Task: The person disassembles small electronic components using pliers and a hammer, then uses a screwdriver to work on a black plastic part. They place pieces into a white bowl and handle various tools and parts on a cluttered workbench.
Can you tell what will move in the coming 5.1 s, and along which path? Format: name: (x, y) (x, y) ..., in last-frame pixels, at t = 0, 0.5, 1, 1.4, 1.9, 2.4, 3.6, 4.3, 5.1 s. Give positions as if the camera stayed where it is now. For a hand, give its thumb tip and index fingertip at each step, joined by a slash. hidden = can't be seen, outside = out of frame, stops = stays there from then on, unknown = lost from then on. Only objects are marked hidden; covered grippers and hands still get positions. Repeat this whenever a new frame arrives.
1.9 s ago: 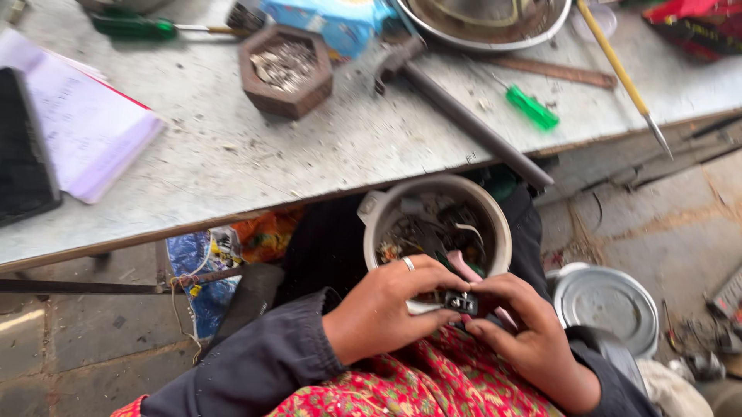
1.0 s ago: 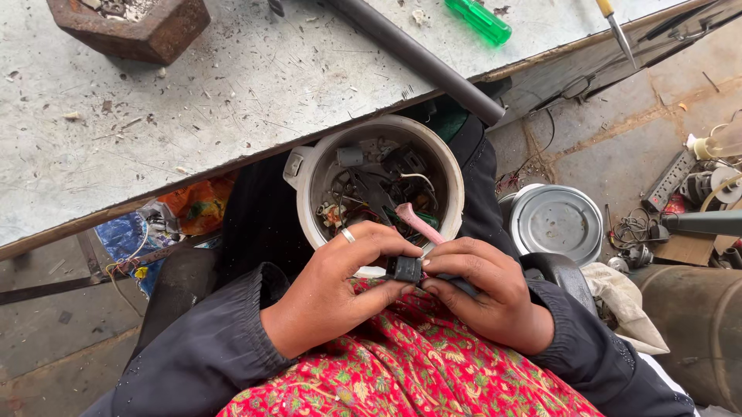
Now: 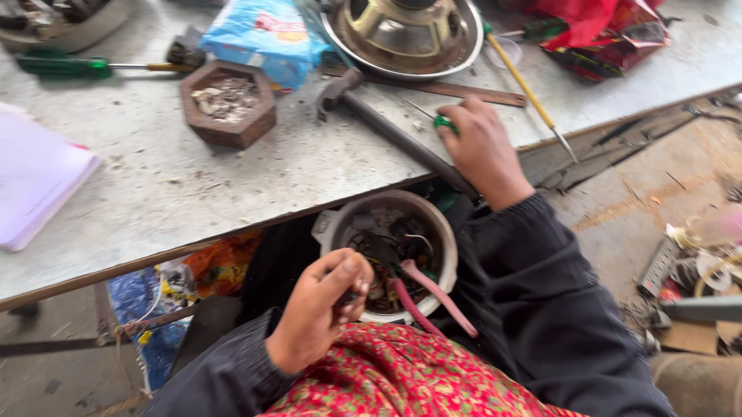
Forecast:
small black plastic part: (349, 297) (354, 280) (354, 277) (358, 270) (352, 278) (354, 276) (353, 267) (353, 268) (357, 272)
green-handled screwdriver with bare steel shaft: (524, 32) (524, 32) (534, 39) (547, 42) outside (601, 44) (635, 31) (614, 18) outside
left hand: (352, 258)/(355, 284) (355, 250)/(369, 262) (360, 246)/(365, 255) (366, 250)/(378, 244) (352, 252)/(368, 237) (353, 248)/(367, 238) (357, 244)/(365, 232) (355, 246)/(364, 235) (359, 249)/(370, 238)
right hand: (441, 127)/(444, 109) (526, 91)/(525, 71) (540, 55)/(533, 31) (553, 45)/(556, 42) (588, 8)/outside (591, 42)/(601, 42) (606, 18)/(611, 29) (632, 7)/(622, 6) outside

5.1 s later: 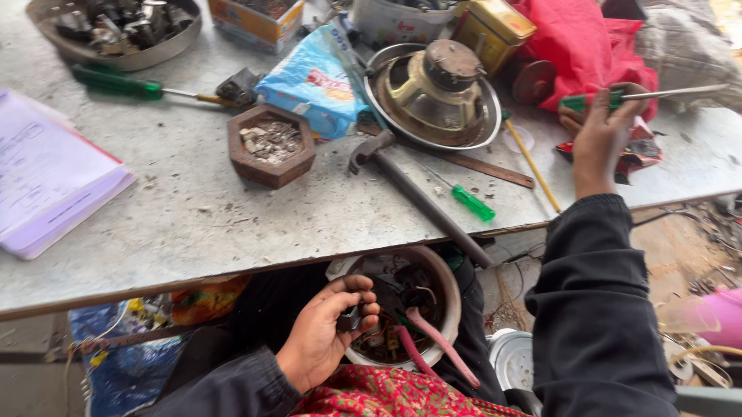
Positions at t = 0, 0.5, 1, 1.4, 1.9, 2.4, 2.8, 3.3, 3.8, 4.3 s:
small black plastic part: (349, 320) (346, 317) (344, 318) (343, 316) (336, 310) (331, 320) (331, 323) (335, 326) (334, 326) (328, 322)
green-handled screwdriver with bare steel shaft: (632, 97) (601, 91) (569, 142) (578, 140) (536, 304) (411, 384) (407, 385) (398, 389) (383, 386) (387, 383)
left hand: (355, 297)/(367, 287) (354, 295)/(364, 286) (351, 295)/(363, 286) (351, 294)/(361, 283) (342, 289)/(358, 270) (340, 293)/(347, 276) (343, 293)/(353, 282) (344, 300)/(359, 295) (339, 299)/(353, 302) (333, 300)/(340, 278)
right hand: (599, 93)/(613, 89) (574, 111)/(584, 96) (569, 170)/(606, 110) (591, 151)/(591, 147) (560, 329)/(546, 293) (431, 408)/(407, 370) (428, 407)/(402, 373) (415, 400)/(386, 369) (392, 409)/(374, 368) (391, 407)/(374, 361)

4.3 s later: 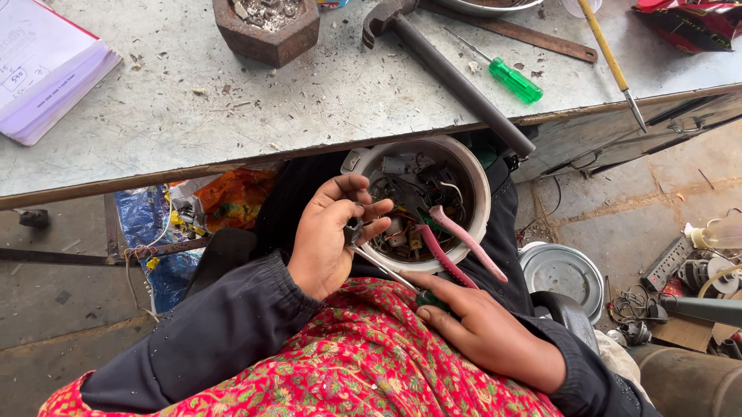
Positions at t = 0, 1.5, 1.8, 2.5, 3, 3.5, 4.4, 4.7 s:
small black plastic part: (352, 232) (358, 239) (354, 231) (335, 228) (341, 234) stops
green-handled screwdriver with bare steel shaft: (417, 292) (431, 310) (425, 310) (416, 297) (417, 295) (412, 299) (406, 301) (405, 294)
left hand: (357, 210)/(363, 186) (371, 209)/(395, 177) (365, 201)/(369, 167) (342, 202)/(353, 173) (343, 193)/(355, 168) (350, 208)/(367, 174) (334, 197)/(347, 157) (332, 204)/(341, 156)
right hand: (422, 314)/(403, 270) (448, 311)/(416, 292) (440, 308)/(408, 291) (430, 314)/(400, 294) (427, 321)/(406, 289) (423, 329)/(401, 282) (416, 329)/(399, 279) (419, 323)/(399, 268)

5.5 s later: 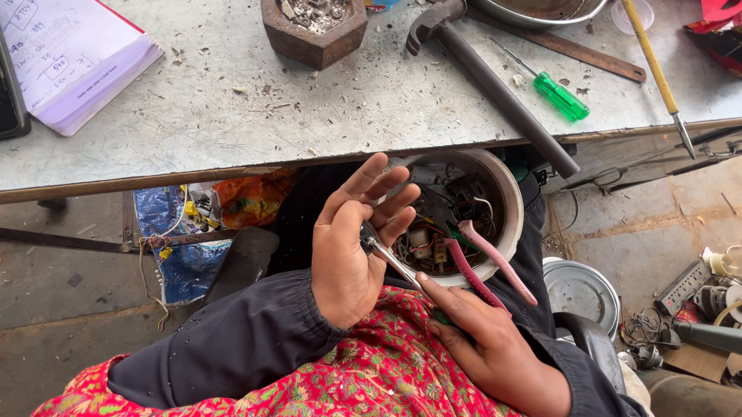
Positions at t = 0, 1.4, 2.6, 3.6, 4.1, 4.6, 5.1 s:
small black plastic part: (366, 237) (378, 238) (389, 243) (369, 247) (425, 290) (444, 296) hidden
green-handled screwdriver with bare steel shaft: (429, 298) (606, 46) stops
green screwdriver with short yellow collar: hidden hidden (482, 246) (424, 307) (469, 343) (489, 359) (479, 333)
left hand: (365, 206)/(381, 159) (387, 198)/(395, 194) (408, 209)/(412, 211) (375, 213)/(392, 188) (429, 236)/(459, 212) (444, 241)/(438, 104) (477, 244)/(447, 128)
right hand: (435, 329)/(423, 279) (477, 248)/(480, 237) (530, 275)/(536, 252) (442, 326)/(416, 293) (498, 356)/(457, 324) (519, 383)/(467, 317) (507, 358)/(464, 294)

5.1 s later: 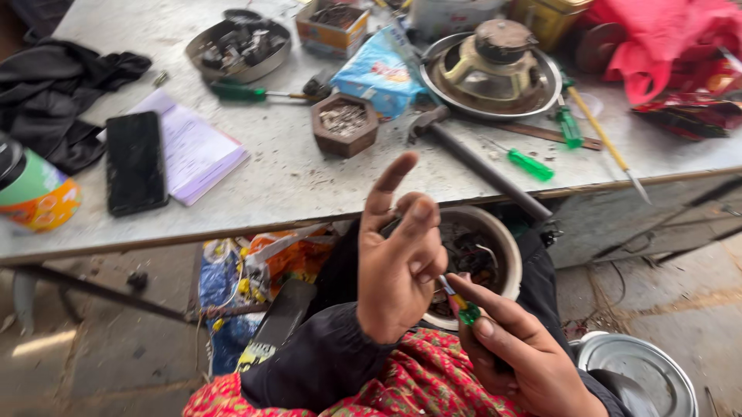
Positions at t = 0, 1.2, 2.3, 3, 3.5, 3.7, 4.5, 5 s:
small black plastic part: hidden hidden hidden hidden (418, 231) (406, 240) (415, 244) hidden
green screwdriver with short yellow collar: (465, 309) (478, 300) (461, 313) (462, 306) stops
left hand: (418, 205)/(408, 156) (430, 227)/(440, 191) (433, 223)/(445, 200) (439, 222)/(453, 216) (413, 198)/(424, 152) (413, 220)/(407, 143) (421, 212)/(439, 169) (432, 219)/(445, 184)
right hand: (485, 325)/(454, 282) (474, 319)/(456, 275) (466, 327)/(445, 282) (456, 314)/(449, 285) (467, 313)/(445, 291) (463, 314)/(433, 298) (454, 321)/(445, 278) (454, 311)/(450, 265)

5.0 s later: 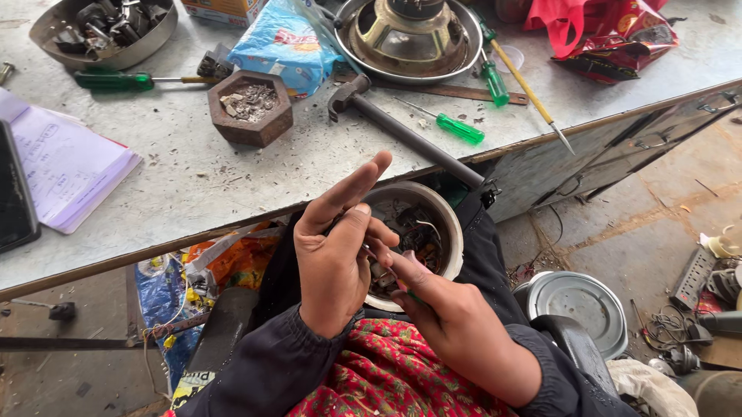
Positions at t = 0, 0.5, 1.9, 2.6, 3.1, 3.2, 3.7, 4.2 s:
small black plastic part: hidden hidden (445, 249) (458, 257) (461, 248) (460, 246) (422, 226) (255, 103)
green screwdriver with short yellow collar: (406, 290) (402, 280) (480, 260) (514, 268) (493, 236) (491, 235) (467, 226) (481, 113)
left hand: (361, 208)/(369, 168) (360, 205)/(379, 180) (440, 248)/(453, 214) (436, 246)/(461, 228) (466, 283)/(460, 215) (465, 280)/(459, 212) (430, 243)/(430, 207) (262, 119)/(247, 89)
right hand: (400, 300)/(388, 254) (399, 282)/(392, 239) (449, 272)/(464, 241) (469, 271)/(489, 254) (479, 246)/(472, 228) (477, 246)/(469, 229) (447, 236)/(443, 214) (483, 125)/(476, 99)

